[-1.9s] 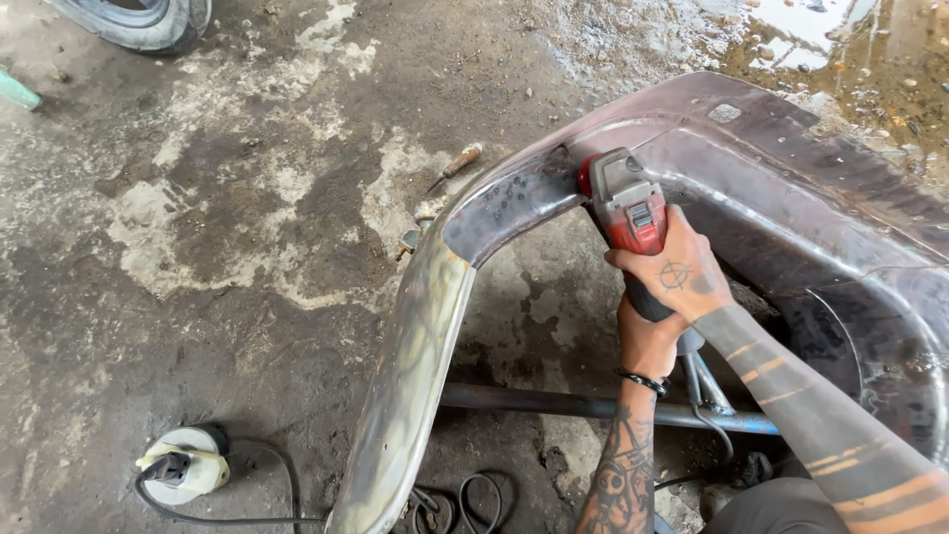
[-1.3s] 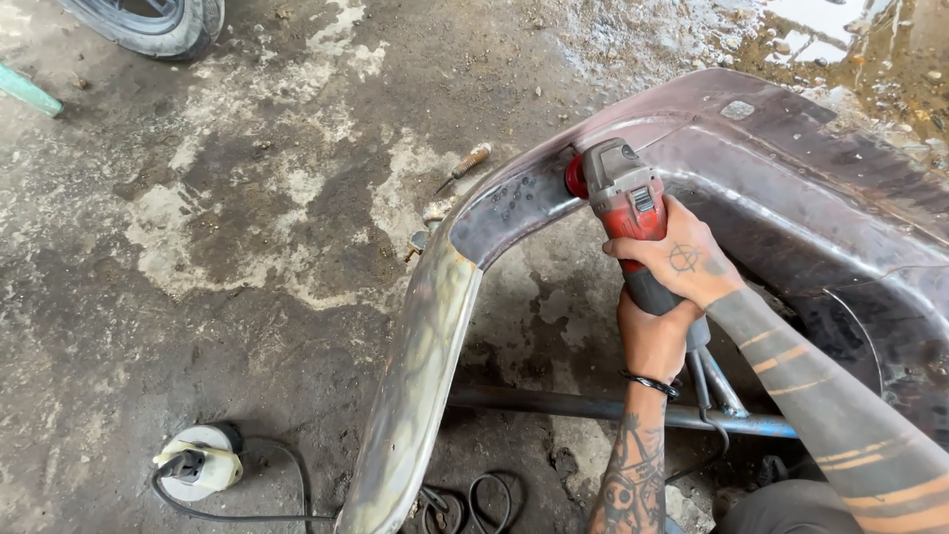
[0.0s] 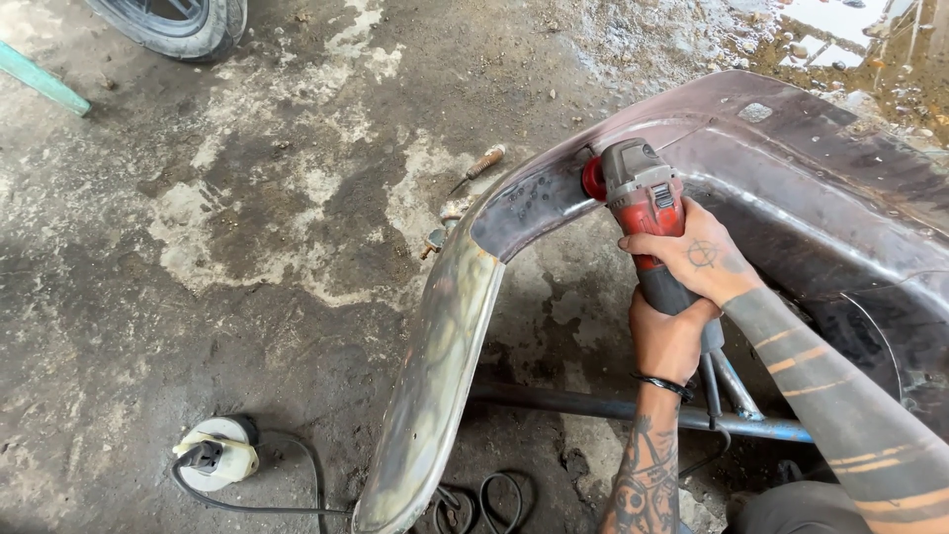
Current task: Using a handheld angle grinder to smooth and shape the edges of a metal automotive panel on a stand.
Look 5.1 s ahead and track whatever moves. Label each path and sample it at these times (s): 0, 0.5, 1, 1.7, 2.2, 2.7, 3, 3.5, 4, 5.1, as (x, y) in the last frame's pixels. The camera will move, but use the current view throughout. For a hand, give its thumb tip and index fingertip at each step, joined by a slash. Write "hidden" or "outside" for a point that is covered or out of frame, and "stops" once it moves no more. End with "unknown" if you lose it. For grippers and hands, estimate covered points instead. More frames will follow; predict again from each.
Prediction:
red and grey angle grinder: (651, 221) (653, 223) (662, 218) (660, 211) (654, 210) (658, 205) (655, 204) (656, 201) (659, 229) (632, 220)
left hand: (722, 301)/(689, 283) (721, 303)/(694, 287) (728, 301)/(698, 282) (725, 289)/(697, 266) (722, 285)/(697, 261) (718, 287)/(693, 266) (717, 285)/(693, 264) (718, 280)/(692, 259) (732, 305)/(695, 282) (711, 287)/(671, 267)
right hand: (611, 248)/(649, 227) (616, 249)/(655, 227) (626, 245)/(667, 223) (623, 237)/(668, 211) (619, 234)/(664, 210) (621, 230)/(665, 210) (617, 228)/(662, 208) (618, 224)/(663, 204) (623, 252)/(663, 228) (594, 243)/(630, 217)

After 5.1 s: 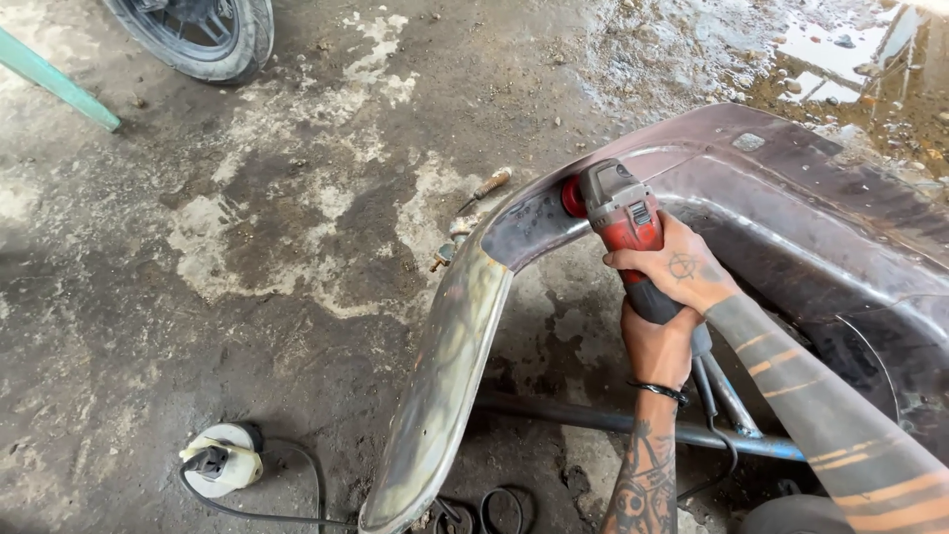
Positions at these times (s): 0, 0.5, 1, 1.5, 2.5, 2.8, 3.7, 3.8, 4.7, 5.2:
red and grey angle grinder: (632, 239) (628, 240) (627, 240) (627, 241) (650, 270) (708, 297) (642, 244) (639, 234) stops
left hand: (707, 304)/(669, 285) (702, 305)/(665, 282) (700, 306)/(666, 279) (704, 303)/(666, 282) (744, 333)/(700, 301) (804, 369)/(759, 330) (723, 311)/(684, 294) (713, 307)/(676, 294) (712, 303)/(667, 295) (712, 302)/(664, 294)
right hand: (596, 259)/(630, 237) (593, 260)/(627, 237) (597, 262)/(628, 240) (598, 262)/(629, 240) (613, 290)/(643, 262) (685, 317)/(709, 302) (605, 259)/(633, 242) (601, 248)/(629, 234) stops

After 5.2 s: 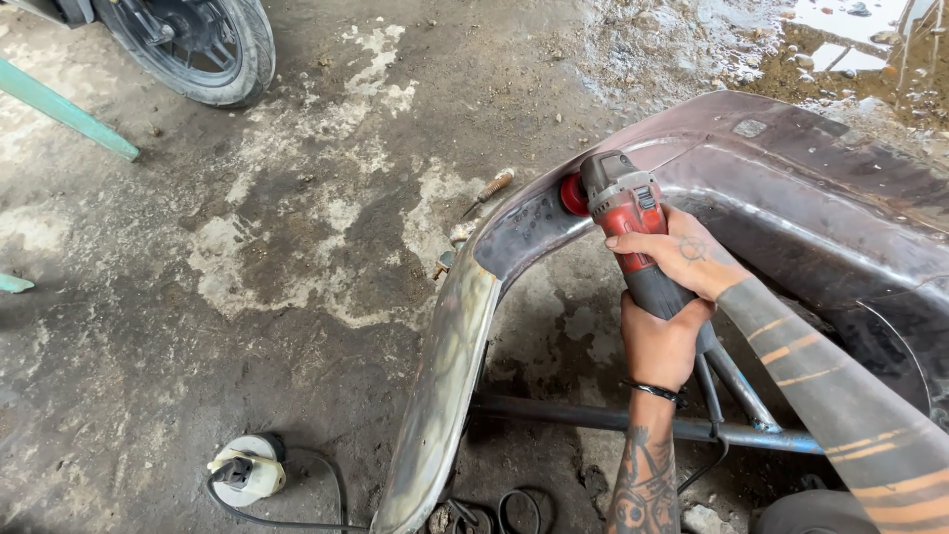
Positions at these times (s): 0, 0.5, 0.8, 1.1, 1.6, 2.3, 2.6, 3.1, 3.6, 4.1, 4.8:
red and grey angle grinder: (636, 228) (635, 229) (634, 230) (633, 231) (634, 233) (634, 230) (660, 259) (665, 260) (630, 236) stops
left hand: (714, 298)/(667, 291) (715, 300)/(669, 291) (714, 299)/(669, 290) (714, 300)/(668, 289) (716, 297)/(673, 287) (716, 297)/(670, 281) (755, 333)/(710, 302) (763, 328)/(712, 312) (716, 297)/(672, 287) (717, 297)/(676, 286) (710, 301)/(668, 290)
right hand: (603, 244)/(628, 229) (603, 248)/(627, 234) (604, 247)/(627, 233) (603, 247)/(627, 232) (603, 248)/(626, 232) (600, 250)/(626, 234) (623, 275)/(646, 256) (628, 279)/(650, 259) (595, 255)/(619, 237) stops

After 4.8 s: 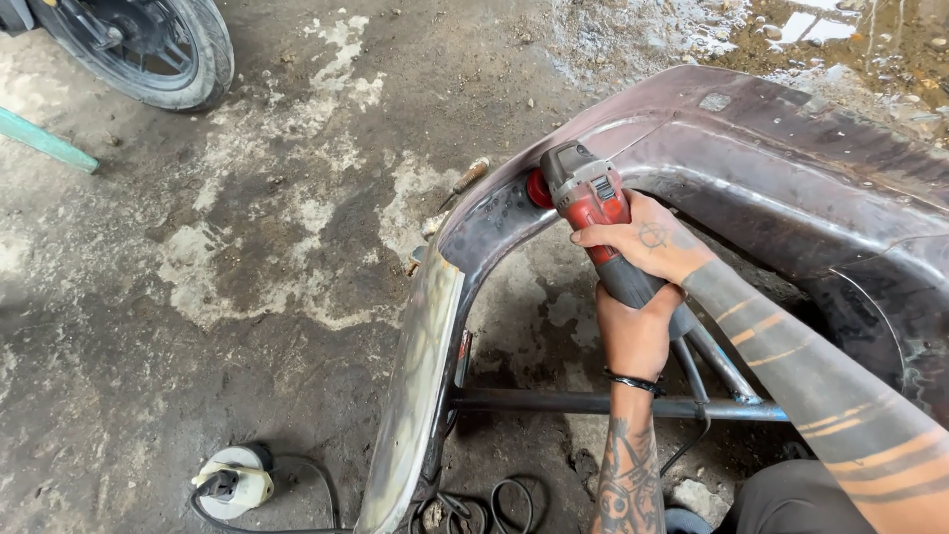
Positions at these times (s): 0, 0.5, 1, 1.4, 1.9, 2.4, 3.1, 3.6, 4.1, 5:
red and grey angle grinder: (601, 218) (606, 218) (602, 218) (606, 216) (599, 216) (601, 218) (645, 238) (662, 238) (610, 220) (640, 250)
left hand: (683, 279)/(642, 270) (686, 288)/(645, 276) (679, 287)/(643, 275) (683, 290)/(646, 278) (679, 284)/(643, 271) (679, 288)/(645, 275) (736, 307)/(695, 291) (759, 315)/(709, 296) (690, 286)/(649, 275) (720, 312)/(677, 295)
right hand: (567, 241)/(595, 218) (572, 242)/(601, 220) (567, 243)/(597, 219) (569, 241)/(602, 218) (563, 242)/(597, 219) (560, 241)/(592, 217) (609, 260)/(641, 242) (628, 264)/(658, 242) (576, 239)/(603, 218) (601, 269)/(630, 245)

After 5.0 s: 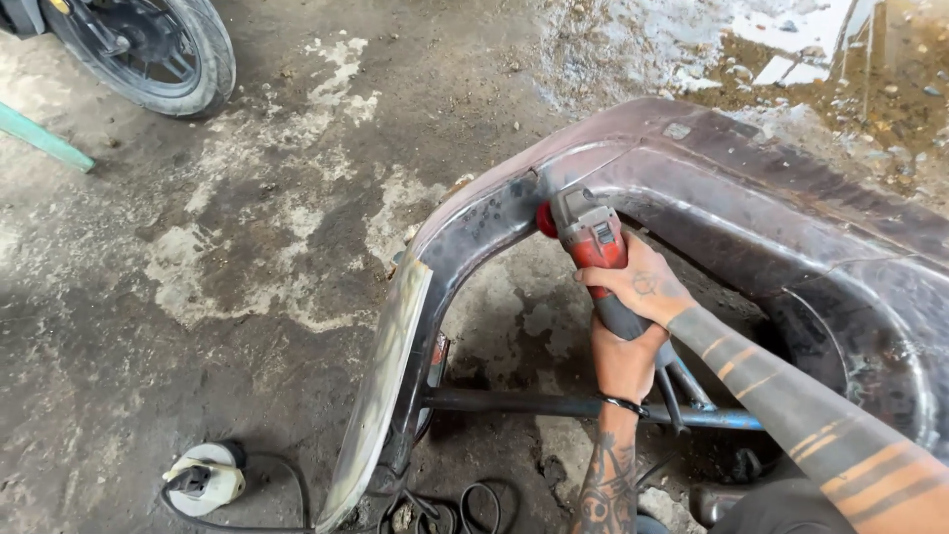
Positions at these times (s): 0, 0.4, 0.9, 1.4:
red and grey angle grinder: (601, 258) (572, 268) (570, 281) (589, 254)
left hand: (669, 315)/(634, 300) (653, 308)/(606, 283) (647, 325)/(603, 303) (637, 330)/(601, 308)
right hand: (564, 274)/(593, 254) (548, 293)/(578, 260) (547, 308)/(579, 271) (561, 271)/(582, 248)

